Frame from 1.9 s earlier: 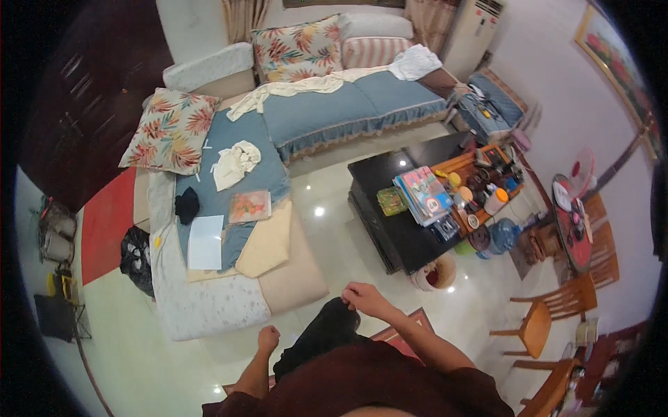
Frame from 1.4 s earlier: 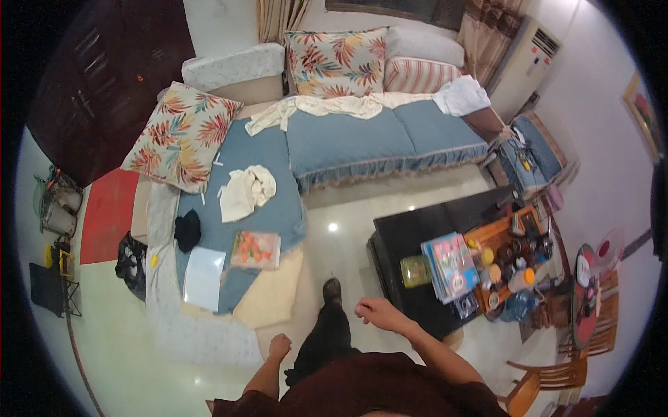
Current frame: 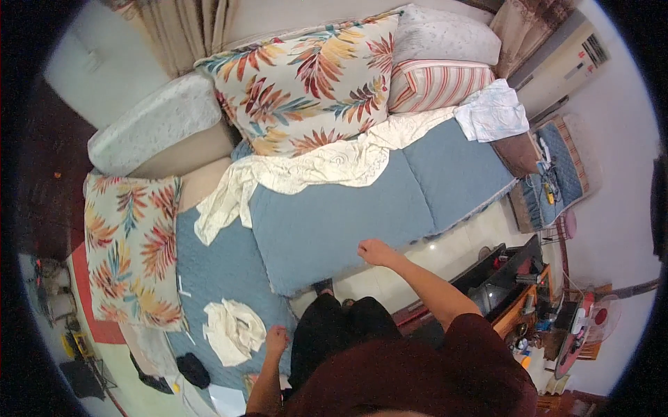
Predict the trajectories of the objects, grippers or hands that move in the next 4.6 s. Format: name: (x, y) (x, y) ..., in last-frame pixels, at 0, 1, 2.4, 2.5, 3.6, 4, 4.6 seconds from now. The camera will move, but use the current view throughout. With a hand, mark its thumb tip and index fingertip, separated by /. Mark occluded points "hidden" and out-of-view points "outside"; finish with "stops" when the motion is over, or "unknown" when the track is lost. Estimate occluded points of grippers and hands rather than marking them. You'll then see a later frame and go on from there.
long cream lace sofa cover: (318, 167) (353, 224) (487, 235) (507, 234) outside outside (517, 154)
left hand: (283, 331)/(286, 332) (307, 294)/(312, 293) (456, 306)/(481, 297) (449, 315)/(477, 296) outside (423, 68)/(417, 56) (517, 143)/(512, 128)
right hand: (359, 250)/(362, 250) (357, 241)/(354, 244) (466, 242)/(451, 240) (482, 234)/(470, 228) (513, 213)/(508, 210) (502, 240)/(497, 239) (501, 210)/(503, 192)

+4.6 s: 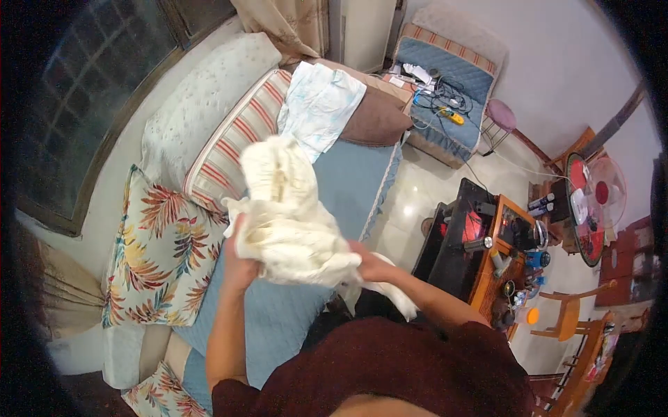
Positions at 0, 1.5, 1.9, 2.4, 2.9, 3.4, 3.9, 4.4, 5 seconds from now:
long cream lace sofa cover: (292, 229) (300, 185) (306, 186) (337, 159) (343, 144) (346, 138) (326, 140) (346, 81) (337, 88)
folded white cloth with pale blue print: (320, 106) (320, 106) (320, 106) (312, 113) (324, 90) (347, 101) stops
left hand: (263, 245)/(254, 221) (286, 207)/(274, 199) (291, 199)/(279, 197) (335, 169)/(321, 174) (340, 149)/(328, 152) (342, 145)/(328, 144) (283, 181)/(271, 177) (293, 140)/(284, 129) (283, 122)/(277, 127)
right hand: (344, 275)/(338, 247) (345, 177)/(345, 178) (349, 131)/(351, 123) (341, 101)/(355, 92) (351, 69)/(348, 70) (370, 127)/(365, 108) (362, 102)/(358, 94) (368, 79)/(359, 72) (363, 64)/(353, 55)

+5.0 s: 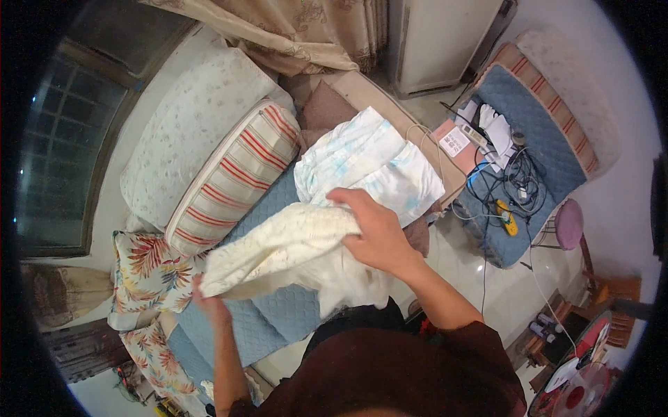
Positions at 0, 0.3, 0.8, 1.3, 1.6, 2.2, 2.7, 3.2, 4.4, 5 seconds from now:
long cream lace sofa cover: (292, 250) (306, 253) (285, 289) (273, 268) (315, 214) (325, 193) (347, 189) (354, 185) (273, 220) (154, 303)
left hand: (218, 279)/(217, 272) (295, 314)/(277, 308) (221, 305)/(215, 292) (193, 279)/(182, 268) (329, 196)/(323, 177) (282, 136)/(273, 117) (341, 133)/(345, 118) (355, 115)/(349, 102) (188, 247)/(179, 235) (92, 308)/(87, 303)
right hand: (338, 240)/(329, 206) (305, 292)/(284, 270) (310, 294)/(303, 278) (329, 236)/(321, 218) (372, 158)/(374, 139) (376, 165)/(381, 152) (375, 163)/(379, 152) (375, 163)/(377, 154) (360, 177)/(361, 160) (282, 104)/(246, 91)

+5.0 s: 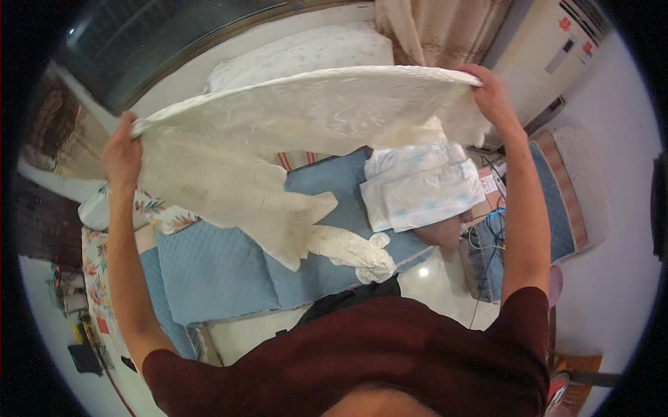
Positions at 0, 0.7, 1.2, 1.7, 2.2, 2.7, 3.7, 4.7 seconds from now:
long cream lace sofa cover: (277, 146) (308, 177) (289, 210) (168, 217) (181, 302) (175, 292) (183, 274) (153, 304)
left hand: (130, 133)/(129, 123) (142, 195)/(138, 187) (113, 216)/(110, 210) (118, 233)/(141, 209) (129, 299)/(127, 272) (107, 274)/(117, 261) (133, 251)/(118, 226) unknown
right hand: (472, 85)/(458, 69) (487, 89)/(472, 71) (479, 112)/(473, 111) (151, 310)/(127, 311) (213, 291)/(205, 269) (213, 299)/(216, 274) (195, 217)/(198, 206) (179, 284)/(180, 272)

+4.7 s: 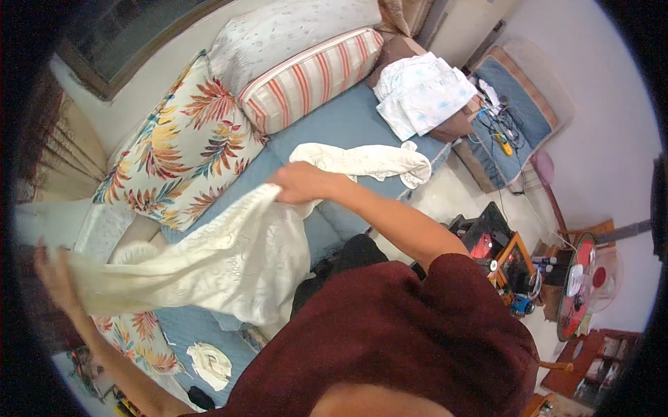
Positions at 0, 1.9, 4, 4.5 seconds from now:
long cream lace sofa cover: (235, 255) (164, 186) (192, 181) (210, 137)
right hand: (276, 201)/(269, 191) (227, 127)/(245, 103) (204, 155)/(184, 154) (264, 23)/(261, 19)

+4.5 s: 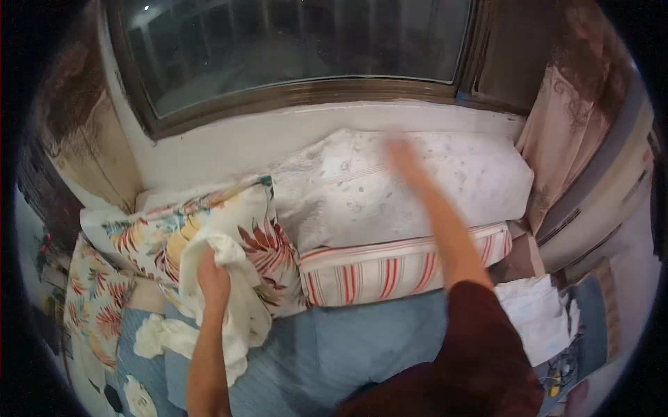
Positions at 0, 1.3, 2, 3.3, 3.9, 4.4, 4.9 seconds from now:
long cream lace sofa cover: (230, 302) (326, 213) (250, 255) (254, 278) (247, 275) (258, 307) (312, 264)
left hand: (217, 263)/(216, 246) (361, 183)/(363, 174) (192, 236)/(180, 227) (225, 223)/(216, 214) (207, 231)/(198, 225) (234, 253)/(236, 231) (109, 230)/(114, 214)
right hand: (385, 160)/(384, 149) (534, 170)/(534, 163) (398, 156)/(395, 145) (255, 166)/(241, 150) (313, 184)/(316, 182) (301, 262)/(288, 228) (577, 130)/(576, 116)

